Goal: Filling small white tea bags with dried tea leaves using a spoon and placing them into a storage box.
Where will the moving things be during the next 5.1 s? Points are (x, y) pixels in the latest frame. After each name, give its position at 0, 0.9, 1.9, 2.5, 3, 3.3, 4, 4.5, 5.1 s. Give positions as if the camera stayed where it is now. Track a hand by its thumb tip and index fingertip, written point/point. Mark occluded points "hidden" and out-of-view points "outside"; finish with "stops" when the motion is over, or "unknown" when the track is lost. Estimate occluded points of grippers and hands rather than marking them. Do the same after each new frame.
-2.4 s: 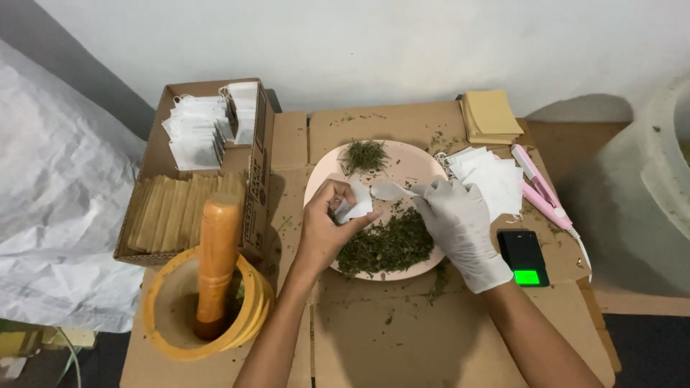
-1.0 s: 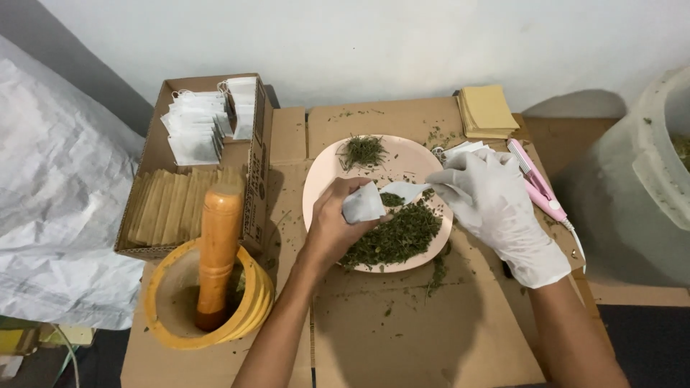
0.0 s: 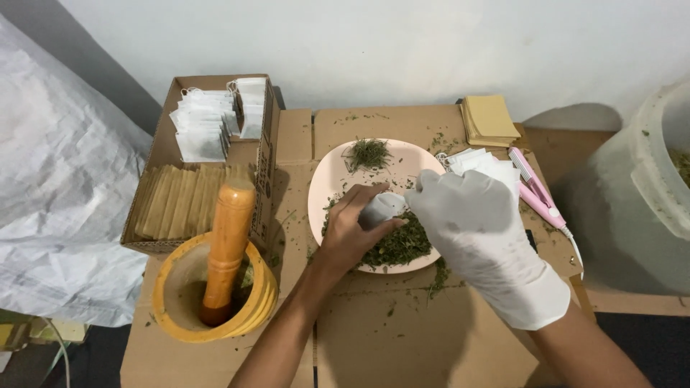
small white tea bag: (383, 209) (388, 210) (428, 219) (545, 238) (538, 238) (538, 238) (538, 238) (538, 238) (471, 213)
left hand: (401, 223)/(389, 186) (379, 192)/(375, 189) (428, 231)/(426, 221) (524, 226)/(524, 227) (514, 211)/(514, 213) (512, 220)/(515, 210) (512, 214)/(508, 212) (510, 216)/(513, 211) (463, 198)/(468, 189)
right hand: (437, 185)/(435, 207) (408, 201)/(418, 191) (446, 212)/(448, 204) (565, 243)/(575, 240) (584, 252)/(592, 246) (582, 251)/(587, 246) (581, 252)/(582, 247) (573, 249)/(584, 237) (498, 204)/(506, 167)

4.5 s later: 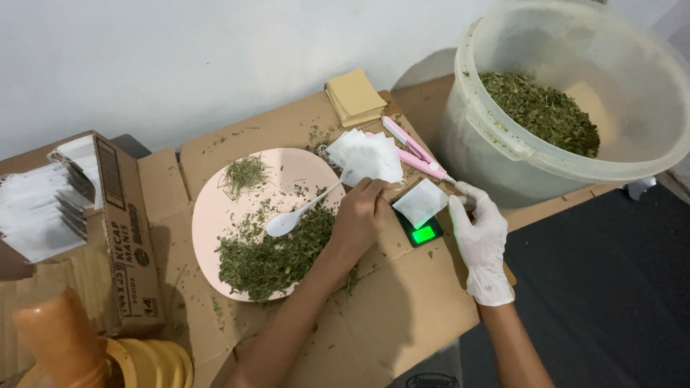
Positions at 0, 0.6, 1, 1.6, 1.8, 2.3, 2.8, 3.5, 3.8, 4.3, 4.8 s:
small white tea bag: (420, 203) (338, 211) (248, 222) (29, 218) outside (5, 239) (30, 239) (33, 241) (43, 231) (26, 235) (37, 231)
left hand: (390, 191)/(393, 184) (321, 202)/(330, 186) (226, 223)/(236, 230) (3, 220)/outside outside outside outside outside outside outside (22, 254)/outside
right hand: (452, 200)/(458, 185) (360, 192)/(355, 153) (265, 216)/(260, 204) (82, 208)/(100, 215) outside (17, 239)/(17, 220) (31, 233)/(43, 228) (52, 230)/(44, 218) (49, 207)/(41, 212) (37, 247)/(33, 210) (39, 245)/(3, 187)

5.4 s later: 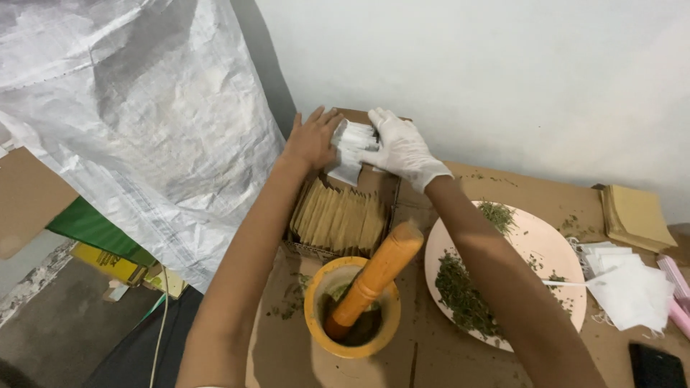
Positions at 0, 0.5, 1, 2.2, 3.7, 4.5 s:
small white tea bag: hidden hidden hidden (654, 302) (554, 295) (541, 303)
left hand: (331, 148)/(343, 117) (460, 167)/(480, 128) outside (630, 307)/(645, 278) (552, 293)/(545, 294) (547, 303)/(538, 302)
right hand: (355, 155)/(369, 112) (478, 208)/(493, 158) (661, 313)/(649, 291) (662, 316)/(668, 312) (569, 306)/(581, 284) (548, 319)/(552, 308)

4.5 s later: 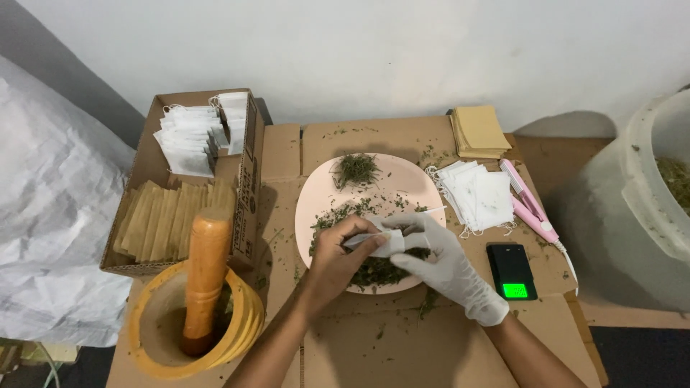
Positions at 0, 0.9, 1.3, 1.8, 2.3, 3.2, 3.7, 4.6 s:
white plastic spoon: (423, 212) (423, 212) (423, 212) (423, 212) (400, 217) (407, 204) (385, 224) (403, 206)
small white tea bag: (379, 242) (389, 239) (385, 238) (366, 226) (331, 205) (325, 203) (327, 204) (338, 208)
left hand: (384, 241)/(381, 241) (403, 252)/(395, 223) (394, 242)/(390, 230) (378, 233)/(368, 213) (339, 212)/(326, 190) (335, 212)/(321, 191) (337, 212)/(323, 190) (351, 219)/(335, 185)
right hand: (386, 256)/(387, 243) (393, 242)/(388, 240) (401, 241)/(389, 236) (425, 212)/(419, 207) (409, 216)/(414, 212) (411, 209)/(415, 197) (395, 221)/(390, 220) (417, 195)/(409, 199)

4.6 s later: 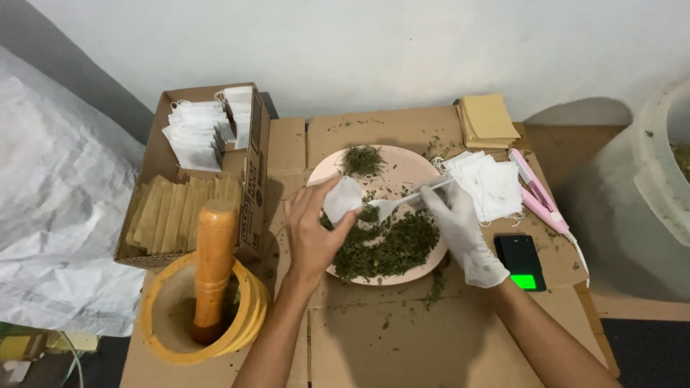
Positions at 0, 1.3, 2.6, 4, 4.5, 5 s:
white plastic spoon: (408, 198) (409, 217) (398, 212) (397, 211) (388, 216) (389, 216)
small white tea bag: (342, 200) (381, 228) (325, 191) (331, 194) stops
left hand: (355, 211)/(339, 178) (391, 240)/(384, 205) (343, 202)/(314, 174) (354, 204)/(326, 174) stops
right hand: (422, 187)/(414, 191) (429, 209)/(421, 212) (408, 203)/(397, 206) (414, 203)/(407, 213) (398, 212)/(397, 211) (391, 214)/(396, 215)

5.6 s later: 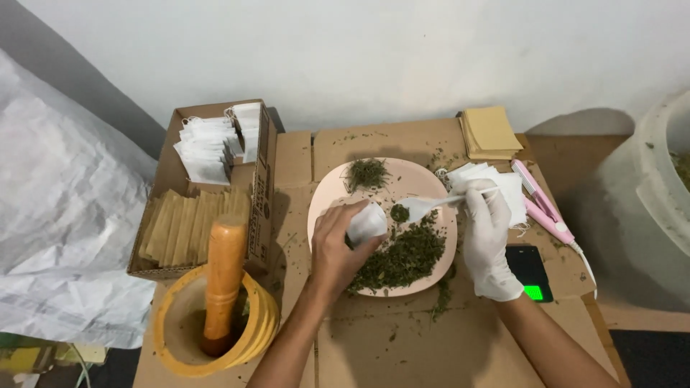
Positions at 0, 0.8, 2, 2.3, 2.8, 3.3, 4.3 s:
white plastic spoon: (440, 202) (422, 237) (384, 230) (398, 225) (423, 203) (419, 210) (430, 210)
small white tea bag: (367, 223) (380, 233) (330, 204) (330, 205) (338, 207) (346, 213) (373, 230)
left hand: (386, 235)/(368, 200) (392, 240)/(385, 208) (347, 210)/(325, 184) (348, 210)/(324, 183) (356, 215)/(332, 188) (360, 221)/(341, 194) (390, 243)/(378, 206)
right hand: (467, 191)/(455, 193) (421, 229)/(415, 226) (395, 225)/(396, 236) (407, 220)/(402, 219) (438, 203)/(429, 201) (432, 206)/(424, 209) (452, 203)/(439, 204)

